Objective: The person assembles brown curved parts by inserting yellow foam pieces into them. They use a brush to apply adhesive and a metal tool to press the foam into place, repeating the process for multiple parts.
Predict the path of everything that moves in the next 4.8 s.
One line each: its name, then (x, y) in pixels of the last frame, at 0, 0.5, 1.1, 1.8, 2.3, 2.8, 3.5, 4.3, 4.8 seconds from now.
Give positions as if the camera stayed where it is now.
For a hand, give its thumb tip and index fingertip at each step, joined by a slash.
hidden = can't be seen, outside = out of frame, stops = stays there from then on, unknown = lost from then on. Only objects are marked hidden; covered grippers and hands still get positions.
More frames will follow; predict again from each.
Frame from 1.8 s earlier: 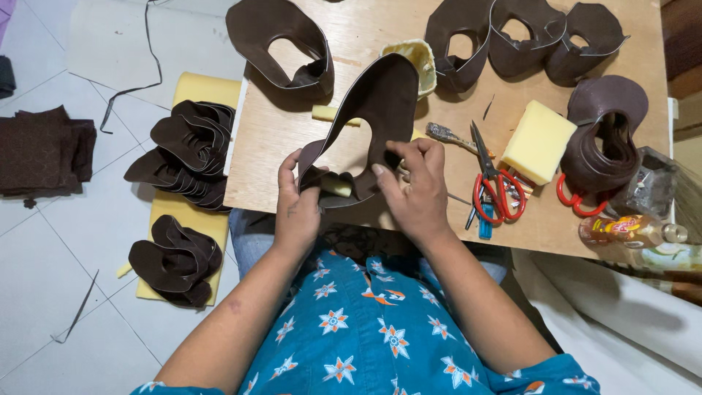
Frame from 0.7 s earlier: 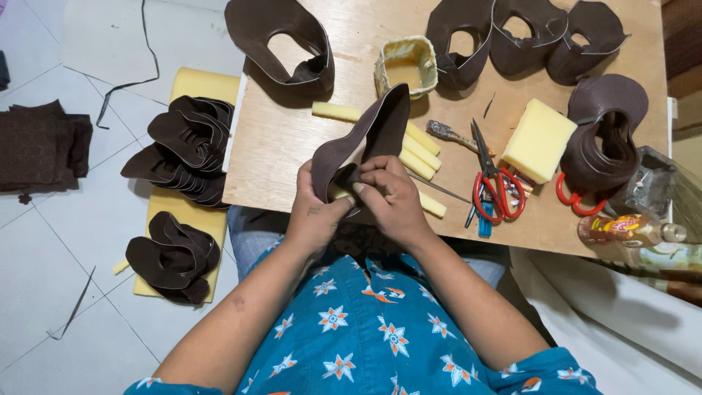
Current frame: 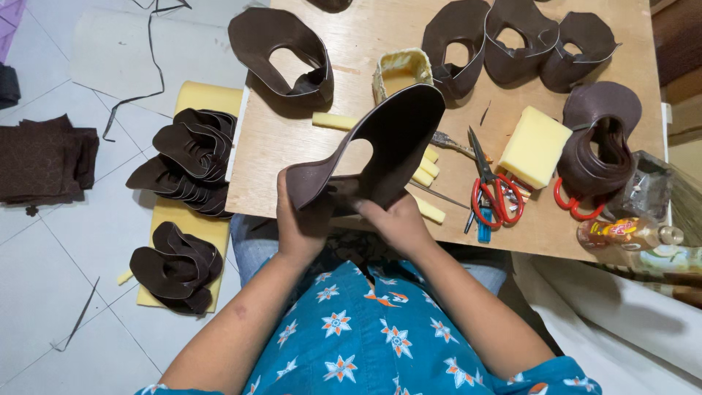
brown leather shoe upper: (371, 151) (348, 139) (341, 159) (344, 164) (346, 168) (350, 174) (351, 173) (349, 158) (351, 172)
glue brush with orange handle: (452, 144) (452, 144) (439, 139) (465, 126) (451, 100) (424, 76) (447, 82) (322, 174) (323, 200)
left hand: (331, 197)/(309, 169) (324, 192)/(301, 168) (314, 193)/(305, 190) (308, 182)/(316, 185) (288, 172)/(302, 167) (281, 176)/(298, 160) (266, 174)/(299, 171) (270, 178)/(294, 159) (265, 180)/(289, 154)
right hand: (359, 205)/(361, 197) (372, 198)/(370, 188) (450, 148)/(449, 130) (461, 121)/(475, 112) (449, 104)/(447, 79) (418, 79)/(424, 73) (446, 81)/(447, 76) (330, 182)/(326, 170) (332, 207)/(325, 196)

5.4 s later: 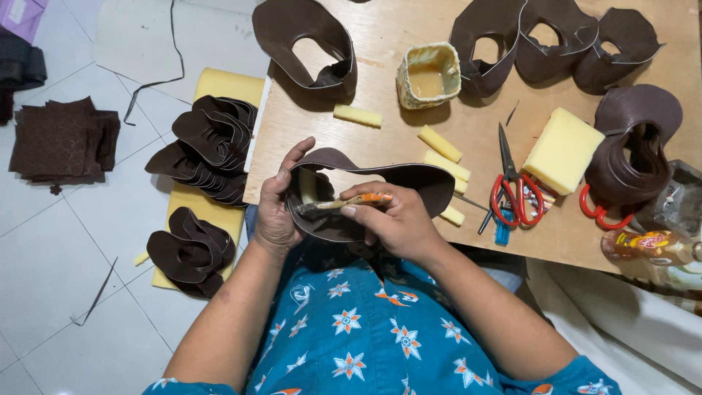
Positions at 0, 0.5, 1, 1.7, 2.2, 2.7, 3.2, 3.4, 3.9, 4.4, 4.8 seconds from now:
brown leather shoe upper: (371, 187) (376, 191) (377, 197) (362, 182) (365, 181) (358, 169) (363, 171) (363, 169) (363, 176) stops
glue brush with orange handle: (344, 203) (350, 203) (348, 199) (443, 75) (455, 75) (363, 169) (347, 174) (355, 177) (342, 188) (365, 185) (348, 196)
left hand: (285, 170)/(311, 140) (288, 166)/(313, 138) (291, 167)/(321, 142) (289, 173)/(312, 165) (292, 170)/(309, 155) (293, 168)/(314, 151) (294, 173)/(314, 155) (292, 171)/(311, 154) (280, 169)/(313, 157) (277, 168)/(315, 162) (285, 169)/(316, 166)
right hand: (350, 211)/(343, 200) (361, 215)/(353, 202) (360, 213)/(352, 197) (439, 75)/(448, 68) (458, 73)/(463, 64) (377, 166)/(371, 161) (361, 171)/(358, 171) (369, 175)/(365, 173) (350, 198)/(349, 189) (376, 185)/(376, 181) (351, 197)/(351, 193)

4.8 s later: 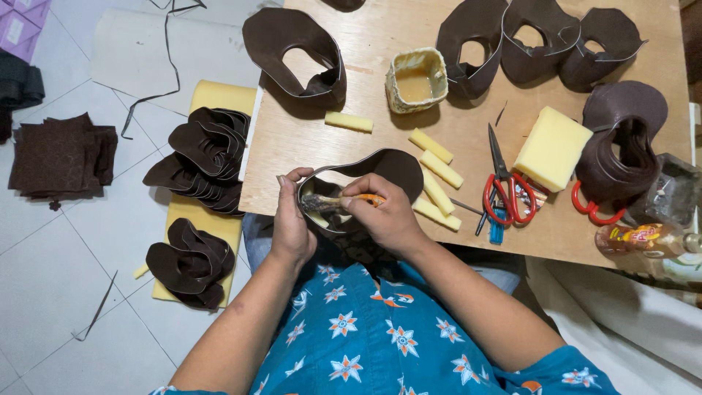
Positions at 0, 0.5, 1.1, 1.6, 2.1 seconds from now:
brown leather shoe upper: (360, 182) (358, 192) (364, 188) (387, 235) (369, 251)
glue brush with orange handle: (342, 201) (392, 146) (439, 126) stops
left hand: (280, 177)/(311, 172) (284, 179)/(306, 172) (278, 170)/(313, 173) (312, 179)/(341, 176) (344, 212)/(340, 168)
right hand: (346, 201)/(347, 198) (426, 159)/(424, 153) (449, 146)/(455, 138) (400, 194)/(391, 175) (373, 226)/(372, 185)

